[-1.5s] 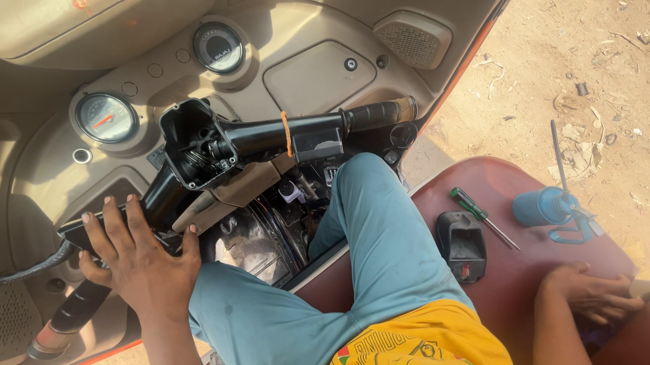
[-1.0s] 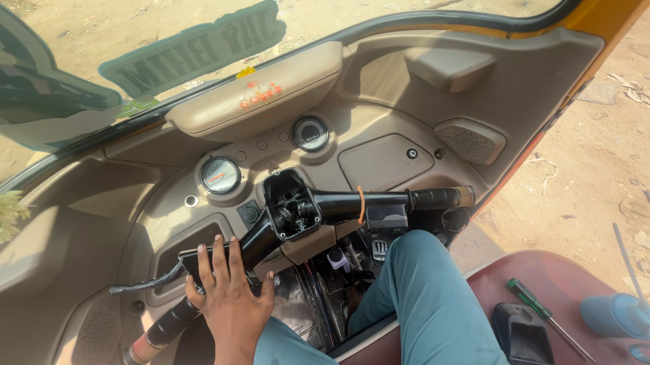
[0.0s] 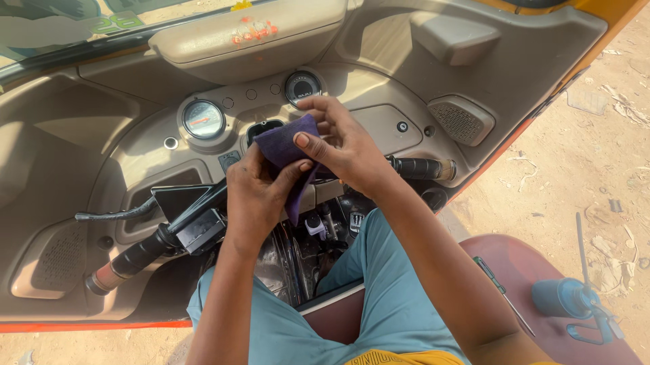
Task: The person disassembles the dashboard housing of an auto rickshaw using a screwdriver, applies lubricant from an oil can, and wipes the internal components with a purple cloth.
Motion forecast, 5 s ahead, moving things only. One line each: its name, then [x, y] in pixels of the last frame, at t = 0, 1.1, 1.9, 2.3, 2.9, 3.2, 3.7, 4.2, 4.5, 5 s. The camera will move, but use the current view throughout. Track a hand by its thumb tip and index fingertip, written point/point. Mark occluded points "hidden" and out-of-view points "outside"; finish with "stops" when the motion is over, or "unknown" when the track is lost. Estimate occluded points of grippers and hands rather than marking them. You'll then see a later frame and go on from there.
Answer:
purple cloth: [290, 154] [299, 139] [270, 159] [278, 162] [296, 163] [295, 170] [305, 151] [341, 163] [340, 112] [271, 151]
left hand: [308, 162]/[293, 147] [271, 130]/[277, 115] [242, 119]/[250, 113] [270, 126]/[251, 94] [297, 149]/[290, 138] [285, 138]/[285, 131] [240, 103]/[247, 114] [278, 123]/[271, 111] [268, 167]/[242, 140] [278, 197]/[242, 164]
right hand: [305, 130]/[300, 111] [312, 135]/[322, 131] [315, 143]/[310, 121] [292, 143]/[288, 126] [296, 120]/[292, 112] [293, 131]/[284, 111] [363, 92]/[342, 86] [386, 80]/[375, 82] [334, 83]/[332, 98] [273, 157]/[278, 164]

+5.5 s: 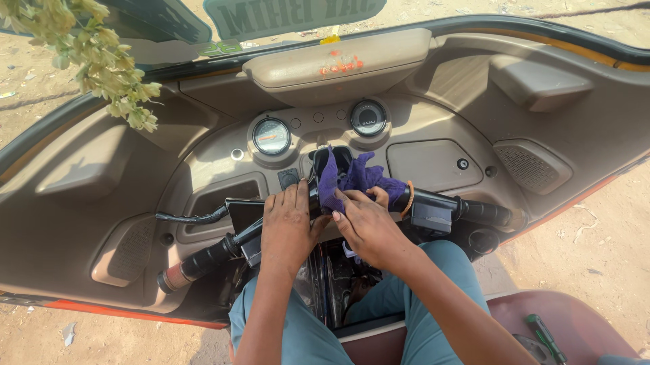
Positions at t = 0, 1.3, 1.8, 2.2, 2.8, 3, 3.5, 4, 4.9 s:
purple cloth: [353, 180] [354, 184] [351, 185] [484, 136] [336, 189] [340, 187] [336, 177] [337, 176] [343, 186]
left hand: [328, 218]/[301, 179] [318, 219]/[309, 203] [328, 222]/[299, 186] [331, 217]/[299, 179] [325, 218]/[301, 198] [325, 220]/[301, 200] [321, 218]/[301, 182] [323, 220]/[306, 187] [314, 218]/[301, 190]
right hand: [337, 216]/[337, 199] [310, 204]/[299, 167] [342, 204]/[331, 185] [470, 155]/[470, 139] [348, 216]/[342, 212] [345, 214]/[342, 210] [345, 214]/[336, 202] [345, 215]/[340, 207] [333, 217]/[335, 202]

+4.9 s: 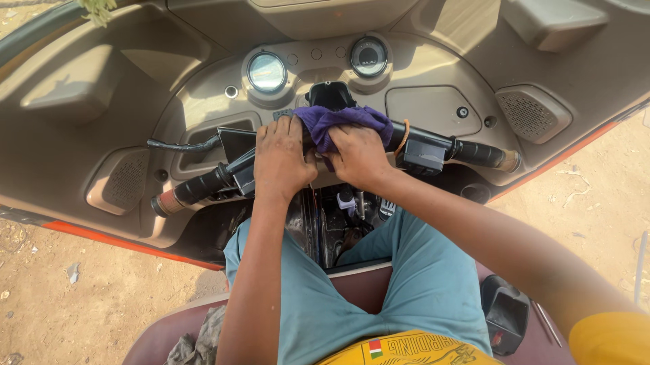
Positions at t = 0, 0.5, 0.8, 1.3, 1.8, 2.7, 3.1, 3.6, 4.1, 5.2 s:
left hand: [310, 153]/[298, 124] [312, 145]/[299, 108] [317, 162]/[296, 128] [321, 156]/[295, 127] [322, 157]/[299, 123] [316, 147]/[300, 120] [325, 152]/[295, 122] [322, 153]/[293, 129] [328, 151]/[294, 127] [329, 158]/[306, 120]
right hand: [329, 153]/[332, 138] [323, 144]/[319, 121] [336, 163]/[340, 148] [353, 145]/[352, 135] [358, 148]/[351, 143] [336, 143]/[341, 131] [360, 143]/[350, 137] [345, 148]/[335, 137] [345, 162]/[344, 141] [350, 171]/[352, 157]

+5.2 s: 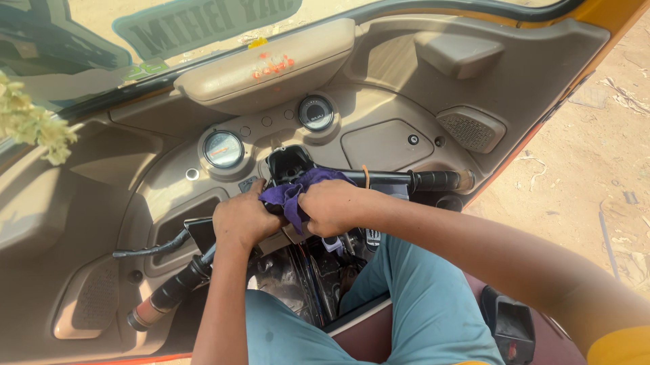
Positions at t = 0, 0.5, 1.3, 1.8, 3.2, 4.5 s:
purple cloth: [298, 190] [304, 176] [288, 190] [296, 196] [388, 149] [310, 194]
left hand: [293, 216]/[262, 184] [279, 196]/[259, 181] [287, 205]/[256, 188] [291, 209]/[263, 189] [292, 214]/[262, 187] [283, 224]/[263, 192]
right hand: [317, 224]/[315, 209] [308, 214]/[301, 192] [319, 209]/[308, 195] [315, 211]/[312, 197] [406, 143]/[400, 132] [321, 220]/[308, 206]

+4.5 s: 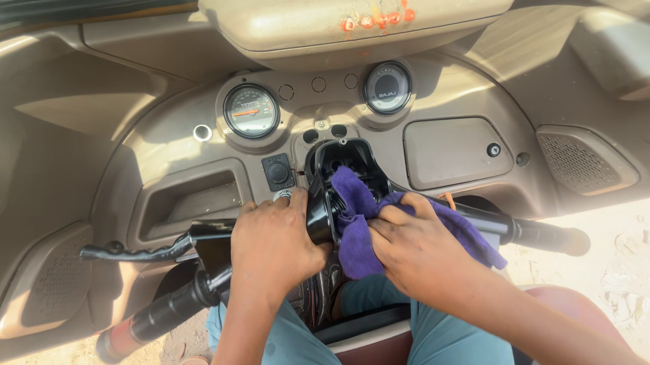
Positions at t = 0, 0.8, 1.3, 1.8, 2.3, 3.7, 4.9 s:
purple cloth: [371, 221] [358, 219] [348, 215] [355, 217] [343, 186] [341, 218] [323, 199]
left hand: [323, 249]/[300, 193] [328, 230]/[300, 194] [330, 226]/[297, 197] [309, 216]/[295, 187] [313, 218]/[298, 198] [314, 226]/[292, 208] [316, 229]/[290, 187]
right hand: [380, 263]/[366, 240] [360, 254]/[348, 221] [357, 258]/[345, 232] [344, 251]/[340, 210] [314, 205]/[327, 161] [313, 177]/[317, 148] [294, 148]/[331, 102]

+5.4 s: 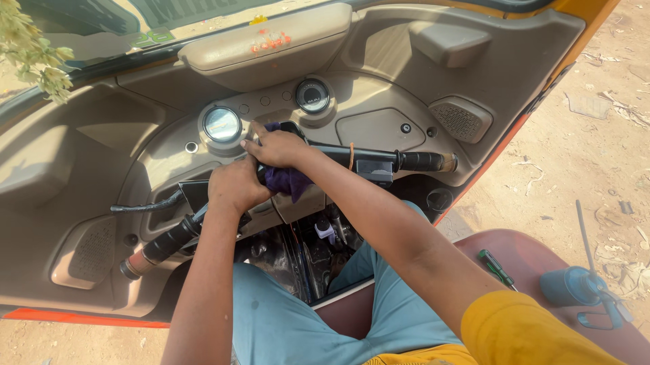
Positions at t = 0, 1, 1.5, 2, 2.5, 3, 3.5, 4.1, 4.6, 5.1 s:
purple cloth: [286, 174] [283, 187] [424, 30] [308, 116] [303, 124] [308, 92] [323, 79] [281, 139] [280, 150] [278, 149]
left hand: [267, 191]/[250, 170] [212, 153]/[222, 139] [232, 155]/[241, 147] [227, 154]/[238, 148] [229, 155]/[240, 149] stops
right hand: [242, 146]/[258, 118] [258, 142]/[256, 135] [441, 29]/outside [297, 133]/[278, 114] [295, 141]/[299, 116] [311, 76]/[321, 50] [313, 58]/[307, 21] [291, 134]/[263, 113] [288, 158]/[266, 141] [276, 149]/[270, 145]

